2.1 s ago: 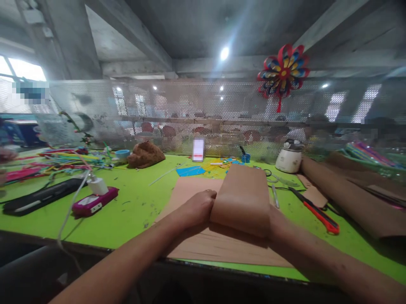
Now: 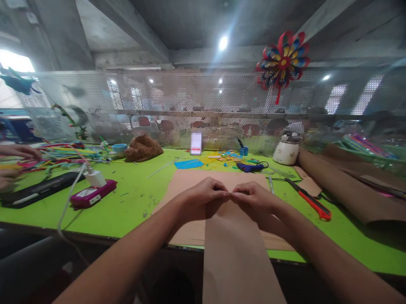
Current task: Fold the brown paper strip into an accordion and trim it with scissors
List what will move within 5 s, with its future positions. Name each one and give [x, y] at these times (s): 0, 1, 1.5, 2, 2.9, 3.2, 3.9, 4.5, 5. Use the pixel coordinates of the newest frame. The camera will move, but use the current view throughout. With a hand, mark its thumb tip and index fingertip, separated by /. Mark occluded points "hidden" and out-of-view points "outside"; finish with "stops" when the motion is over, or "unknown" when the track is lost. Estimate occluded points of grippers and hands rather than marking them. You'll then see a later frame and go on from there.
brown paper strip: [238, 256] [246, 252] [248, 249] [265, 246] [288, 256] [255, 258] [244, 265] [241, 266] [239, 254]
left hand: [234, 197]/[230, 201] [222, 198]/[218, 200] [220, 194]/[216, 197] [227, 196]/[225, 201] [225, 187]/[226, 191] [228, 189]/[225, 194] [224, 194]/[226, 194] [221, 196]/[226, 197] [217, 196]/[220, 197]
right hand: [232, 197]/[238, 203] [243, 186]/[254, 195] unknown

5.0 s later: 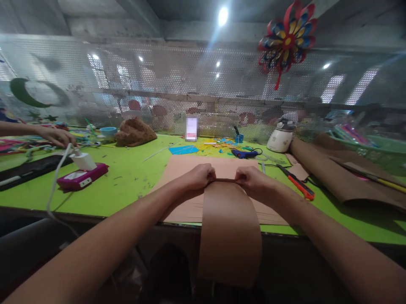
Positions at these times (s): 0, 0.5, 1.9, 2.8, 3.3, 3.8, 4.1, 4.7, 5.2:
brown paper strip: [230, 231] [231, 226] [225, 228] [220, 233] [213, 234] [224, 235] [229, 237] [224, 237] [217, 231]
left hand: [211, 180]/[214, 181] [211, 183]/[216, 184] [222, 181]/[216, 186] [222, 184]/[214, 190] [219, 184]/[209, 187] [211, 182]/[211, 183] [214, 183]/[214, 184] [211, 183]/[209, 183] [201, 176]/[203, 177]

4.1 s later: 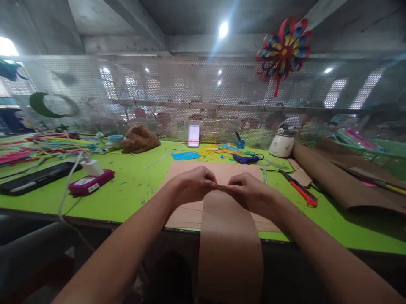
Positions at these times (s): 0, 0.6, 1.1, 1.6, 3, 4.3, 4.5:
brown paper strip: [230, 243] [225, 244] [218, 238] [215, 230] [212, 249] [221, 250] [220, 250]
left hand: [215, 188]/[215, 190] [212, 188]/[210, 189] [203, 182]/[204, 182] [215, 179]/[216, 179] [220, 186]/[220, 189] [214, 187]/[220, 189] [214, 187]/[221, 189]
right hand: [227, 190]/[231, 197] [233, 191]/[237, 195] [236, 190]/[238, 193] [239, 174]/[231, 171] [231, 189]/[230, 192] [234, 190]/[232, 192] [235, 190]/[234, 193]

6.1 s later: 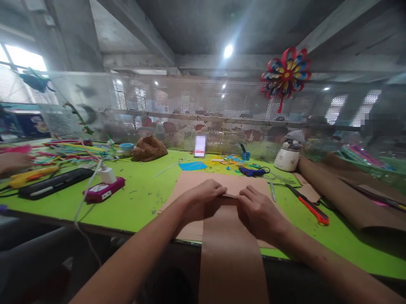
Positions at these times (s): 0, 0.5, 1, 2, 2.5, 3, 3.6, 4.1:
brown paper strip: [231, 253] [232, 251] [230, 239] [229, 250] [232, 252] [235, 260] [239, 262] [236, 264]
left hand: [226, 189]/[221, 200] [232, 199]/[220, 204] [232, 199]/[223, 205] [232, 204]/[225, 212] [235, 205]/[228, 213] [229, 202]/[225, 209] [221, 198]/[219, 204] [220, 199]/[218, 202]
right hand: [243, 208]/[242, 210] [242, 202]/[238, 205] [232, 199]/[241, 208] [233, 207]/[233, 211] [236, 207]/[239, 214] [239, 206]/[243, 211] [243, 202]/[245, 204] [242, 203]/[243, 204]

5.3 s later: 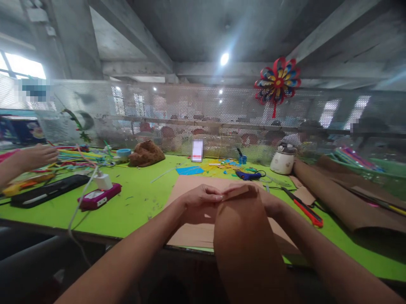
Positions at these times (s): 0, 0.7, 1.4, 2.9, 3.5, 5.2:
brown paper strip: [249, 248] [245, 252] [291, 253] [298, 253] [300, 261] [299, 261]
left hand: [224, 200]/[224, 203] [217, 186]/[219, 189] [221, 206]/[223, 207] [224, 206]/[225, 206] [227, 208]/[227, 208] [218, 210]/[222, 213]
right hand: [235, 208]/[225, 198] [236, 207]/[239, 212] [235, 205]/[234, 210] [239, 205]/[241, 209] [241, 207]/[242, 212] [247, 212]/[248, 215]

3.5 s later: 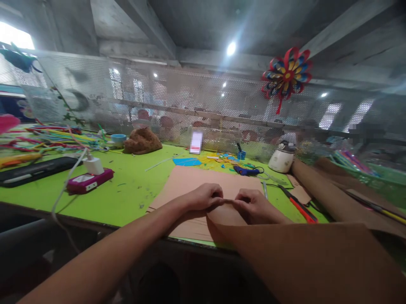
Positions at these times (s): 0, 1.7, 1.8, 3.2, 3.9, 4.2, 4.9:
brown paper strip: [292, 258] [292, 258] [286, 259] [247, 246] [227, 244] [219, 243] [230, 241]
left hand: [222, 202]/[221, 202] [212, 203]/[216, 206] [216, 204]/[216, 207] [227, 195]/[223, 204] [220, 199]/[218, 203] [220, 198]/[221, 201] unknown
right hand: [236, 202]/[237, 206] [242, 207]/[242, 210] [243, 207]/[243, 209] [237, 194]/[234, 197] [228, 196]/[232, 203] [231, 198]/[232, 201] [233, 192]/[231, 202]

